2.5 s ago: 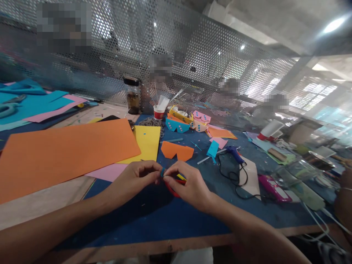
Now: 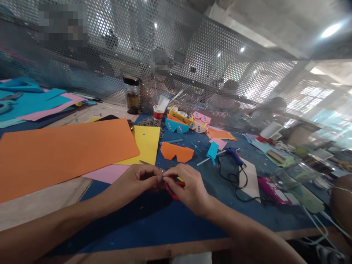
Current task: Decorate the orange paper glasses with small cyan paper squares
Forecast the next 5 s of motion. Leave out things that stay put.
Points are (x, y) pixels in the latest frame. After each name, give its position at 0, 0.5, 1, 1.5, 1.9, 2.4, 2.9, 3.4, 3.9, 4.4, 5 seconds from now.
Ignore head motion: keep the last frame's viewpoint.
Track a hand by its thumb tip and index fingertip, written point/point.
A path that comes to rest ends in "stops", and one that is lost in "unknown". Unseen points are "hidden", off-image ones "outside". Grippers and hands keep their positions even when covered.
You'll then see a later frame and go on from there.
right hand: (164, 180)/(163, 179) (165, 179)/(164, 178) (166, 179)/(163, 173) stops

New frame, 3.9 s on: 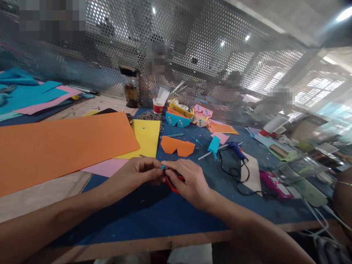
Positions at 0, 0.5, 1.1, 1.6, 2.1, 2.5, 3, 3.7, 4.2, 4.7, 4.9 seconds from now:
right hand: (168, 172)/(162, 165) (168, 172)/(162, 166) (167, 174)/(161, 166) (167, 173)/(163, 169) (168, 172)/(164, 171) (168, 173)/(165, 171) (168, 171)/(164, 168) (169, 171)/(168, 172) (172, 167)/(171, 168) (179, 161)/(178, 163) (171, 172)/(170, 172)

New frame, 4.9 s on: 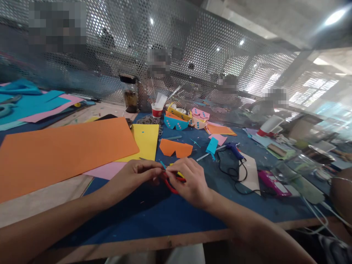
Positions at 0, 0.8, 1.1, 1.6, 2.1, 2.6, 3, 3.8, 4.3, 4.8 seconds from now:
small cyan paper square: (163, 166) (160, 166) (161, 169) (161, 171) (161, 170) (161, 170) (161, 170) (162, 171) (162, 173) (161, 175)
left hand: (164, 171)/(166, 177) (164, 170)/(160, 179) (163, 174)/(161, 182) (160, 177)/(162, 184) (162, 175)/(161, 183) (163, 174)/(160, 182) (164, 174)/(161, 182) (164, 176)/(161, 183) (164, 179)/(164, 184) (163, 182)/(164, 185)
right hand: (169, 172)/(168, 173) (163, 180)/(162, 179) (164, 177)/(163, 176) stops

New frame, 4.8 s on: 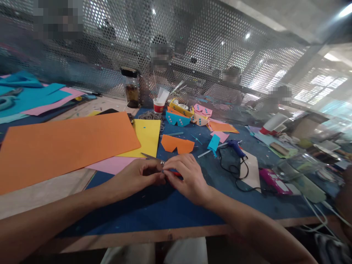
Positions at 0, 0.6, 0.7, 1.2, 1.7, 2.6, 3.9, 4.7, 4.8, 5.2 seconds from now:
left hand: (164, 177)/(165, 180) (163, 176)/(165, 181) (163, 176)/(164, 181) (163, 176)/(164, 180) (163, 176)/(165, 180) (166, 172)/(166, 178) (166, 172)/(162, 181) (163, 170)/(165, 174) stops

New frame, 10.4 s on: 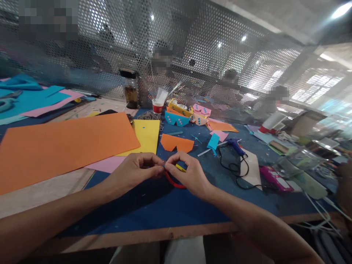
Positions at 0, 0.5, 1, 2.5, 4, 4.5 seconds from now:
left hand: (166, 168)/(166, 169) (165, 167)/(164, 171) (165, 170)/(162, 174) (167, 168)/(164, 171) (165, 169)/(162, 174) (163, 162)/(158, 166)
right hand: (167, 165)/(168, 167) (162, 171)/(162, 165) (162, 173)/(163, 167) (164, 168)/(167, 167) (166, 169)/(167, 171) (170, 162)/(167, 162)

